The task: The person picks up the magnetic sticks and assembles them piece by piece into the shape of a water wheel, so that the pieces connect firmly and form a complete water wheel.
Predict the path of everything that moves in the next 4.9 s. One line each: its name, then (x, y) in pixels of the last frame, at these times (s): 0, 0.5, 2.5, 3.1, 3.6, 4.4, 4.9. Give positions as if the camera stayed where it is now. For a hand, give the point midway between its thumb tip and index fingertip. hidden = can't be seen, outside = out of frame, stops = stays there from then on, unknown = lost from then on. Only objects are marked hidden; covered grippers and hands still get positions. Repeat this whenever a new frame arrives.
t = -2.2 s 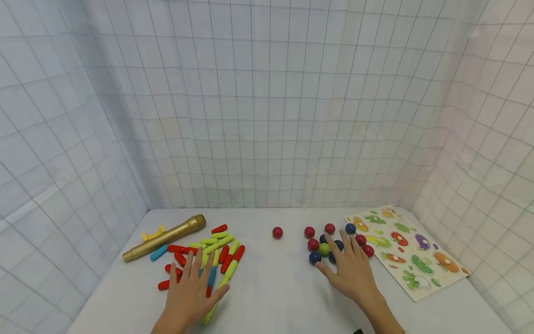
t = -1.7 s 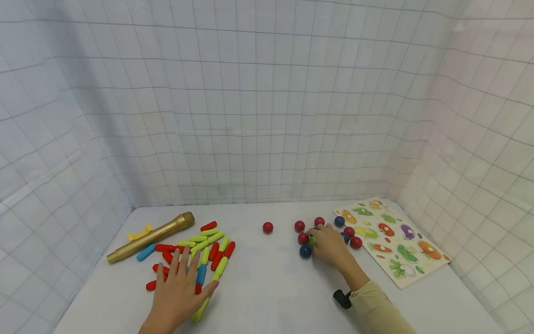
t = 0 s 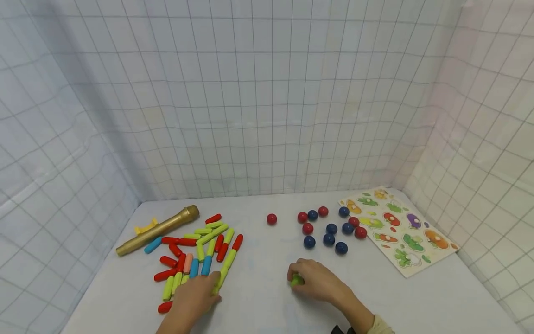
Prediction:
green magnetic ball: (296, 280) (291, 279) (277, 290) (282, 287) (284, 286) (279, 292) (273, 296)
lime green magnetic stick: hidden hidden (264, 304) (270, 304) (273, 303) (282, 313) (277, 318)
lime green magnetic stick: (220, 279) (220, 279) (220, 279) hidden hidden (260, 296) (264, 300)
left hand: (211, 293) (207, 289) (253, 294) (219, 271) (216, 272) (252, 300) (257, 305)
right hand: (281, 286) (277, 282) (265, 295) (271, 291) (271, 288) (265, 293) (261, 297)

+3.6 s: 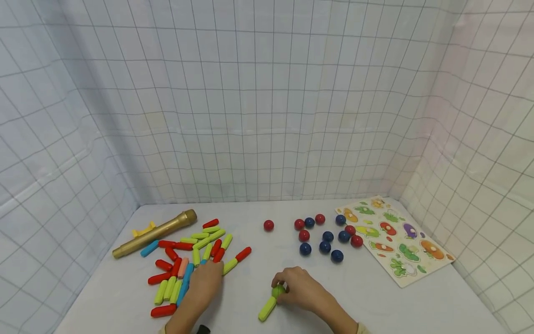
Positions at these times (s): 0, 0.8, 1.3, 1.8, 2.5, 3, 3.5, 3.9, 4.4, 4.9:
green magnetic ball: (279, 292) (273, 298) (267, 302) (269, 301) (282, 283) (281, 285) (278, 287) stops
lime green magnetic stick: (267, 309) (275, 320) (270, 324) (273, 323) (296, 303) (297, 304) (297, 303) hidden hidden hidden
lime green magnetic stick: hidden (255, 302) (258, 306) (254, 312) (273, 302) (273, 303) (276, 308) (276, 310) stops
lime green magnetic stick: (229, 266) (229, 266) (229, 266) (229, 266) hidden hidden (257, 278) (260, 287) (264, 294) (261, 299)
left hand: (211, 276) (246, 306) (251, 311) (246, 301) (231, 258) (227, 254) (247, 273) (251, 282) (254, 295) (249, 285)
right hand: (266, 294) (259, 298) (255, 302) (257, 301) (270, 283) (269, 286) (268, 287) (267, 289) stops

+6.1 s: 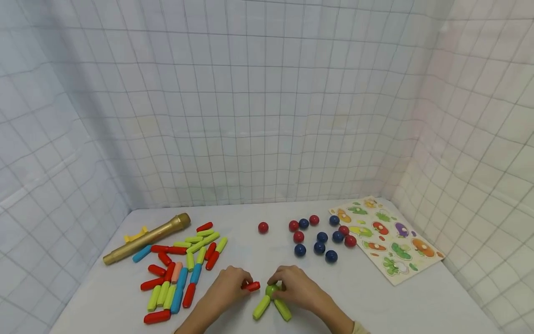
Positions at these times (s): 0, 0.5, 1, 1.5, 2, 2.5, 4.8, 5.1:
lime green magnetic stick: (262, 307) (263, 308) (266, 310) (269, 309) (269, 310) (276, 312) (285, 309) hidden
red magnetic stick: (252, 287) (255, 291) (258, 294) (258, 295) (258, 296) (261, 305) (272, 317) (273, 317)
red magnetic stick: (189, 296) (189, 296) (189, 296) (189, 296) hidden hidden (257, 311) (259, 312)
red magnetic stick: (157, 317) (157, 317) (157, 317) (157, 317) (157, 317) (157, 317) (164, 315) (190, 307)
left hand: (243, 289) (246, 295) (248, 296) (183, 287) (189, 282) unknown

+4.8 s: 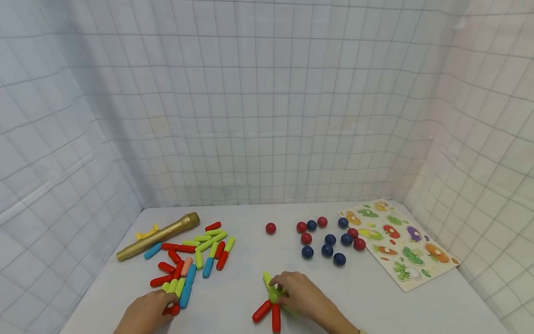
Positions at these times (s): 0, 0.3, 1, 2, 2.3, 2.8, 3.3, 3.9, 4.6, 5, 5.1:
lime green magnetic stick: (267, 281) (267, 282) (267, 281) (265, 278) (265, 277) (266, 276) (270, 278) (270, 276) (279, 280) stops
lime green magnetic stick: hidden hidden hidden (287, 282) (284, 282) (287, 284) (289, 286) (287, 288) (287, 300) stops
lime green magnetic stick: (291, 311) hidden hidden (291, 302) (291, 301) (291, 305) (290, 307) (283, 310) (270, 316) stops
red magnetic stick: (276, 318) (277, 319) (278, 317) (278, 317) (279, 316) (276, 317) (273, 316) (265, 317) hidden hidden hidden
red magnetic stick: (171, 311) (196, 304) (258, 289) hidden hidden hidden hidden hidden (259, 271) stops
dark blue magnetic ball: (340, 259) (340, 259) (340, 259) (340, 259) (340, 259) (332, 259) (305, 274) (302, 282) (304, 304) stops
dark blue magnetic ball: (307, 251) (307, 251) (307, 251) (307, 251) (307, 251) (307, 251) (307, 251) (307, 251) (307, 250) (306, 264) (303, 266)
right hand: (264, 296) (265, 298) (265, 297) (277, 284) (319, 255) (319, 260) (293, 273) (291, 284) (296, 259) (294, 266) (291, 269)

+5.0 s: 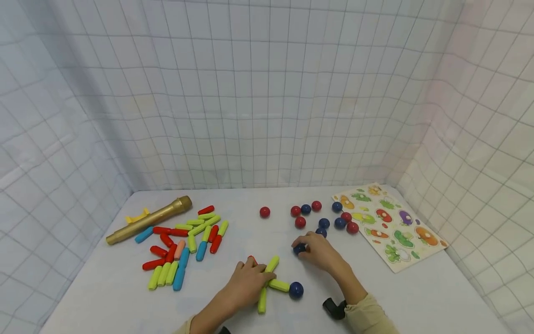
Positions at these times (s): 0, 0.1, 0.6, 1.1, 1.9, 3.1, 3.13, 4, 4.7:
lime green magnetic stick: (272, 265) (272, 266) (277, 270) (278, 268) (276, 270) (273, 296) (273, 296) (271, 294) (268, 296)
lime green magnetic stick: (279, 286) (279, 286) (275, 291) (274, 289) (265, 288) (253, 307) (254, 306) (251, 304) (247, 301)
red magnetic stick: hidden hidden hidden hidden (249, 254) (260, 263) (260, 262) (264, 260) (269, 260)
red magnetic stick: (251, 260) (251, 259) (258, 259) (258, 255) (263, 254) (272, 274) (273, 274) (275, 273) (275, 277)
dark blue magnetic ball: (296, 290) (295, 291) (291, 302) (288, 302) (272, 305) (249, 328) (249, 328) (244, 322) (236, 315)
dark blue magnetic ball: (300, 249) (297, 251) (291, 259) (290, 260) (290, 267) (288, 306) (288, 306) (285, 307) (278, 313)
dark blue magnetic ball: (321, 232) (321, 232) (321, 232) (321, 232) (321, 232) (316, 239) (315, 240) (293, 262) (291, 274)
left hand: (262, 283) (261, 284) (261, 285) (258, 277) (256, 274) (256, 294) (256, 293) (258, 288) (259, 279)
right hand: (287, 251) (285, 254) (279, 260) (278, 262) (278, 266) (304, 239) (303, 239) (281, 263) (279, 275)

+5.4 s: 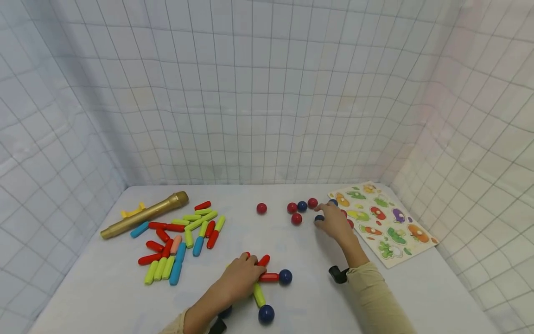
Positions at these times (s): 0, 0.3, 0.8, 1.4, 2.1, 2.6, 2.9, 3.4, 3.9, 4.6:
lime green magnetic stick: (259, 296) (257, 297) (253, 297) (249, 297) (244, 298) (241, 298) (240, 300) hidden hidden hidden
lime green magnetic stick: hidden hidden hidden hidden (242, 251) (245, 252) (246, 253) (252, 253) stops
red magnetic stick: (247, 254) (250, 255) (254, 254) (256, 253) (261, 254) (262, 258) (262, 259) (267, 262) stops
red magnetic stick: (264, 262) (267, 263) (269, 264) (269, 264) (270, 268) (268, 273) stops
red magnetic stick: (270, 277) (269, 280) (268, 282) (267, 282) (264, 285) (262, 290) (262, 291) (258, 293) stops
dark blue magnetic ball: (225, 312) (223, 306) (218, 295) (213, 283) (215, 277) (214, 273) (215, 274) (219, 264) (219, 261) (220, 259)
dark blue magnetic ball: (266, 315) (262, 316) (254, 316) (248, 314) (238, 312) (232, 311) (231, 312) (226, 308) (225, 307) hidden
dark blue magnetic ball: (285, 276) (286, 281) (284, 286) (282, 289) (278, 296) (274, 302) (273, 304) (264, 311) stops
dark blue magnetic ball: (320, 220) (318, 218) (308, 233) (288, 254) (284, 265) (284, 270) (285, 273) (283, 285) stops
red magnetic ball: (296, 219) (296, 219) (296, 219) (296, 219) (296, 219) (296, 219) (296, 219) (296, 219) (293, 236) (280, 254)
right hand: (305, 218) (306, 220) (295, 237) (276, 257) (271, 268) (272, 273) (279, 233) (286, 222) (282, 237) (270, 256)

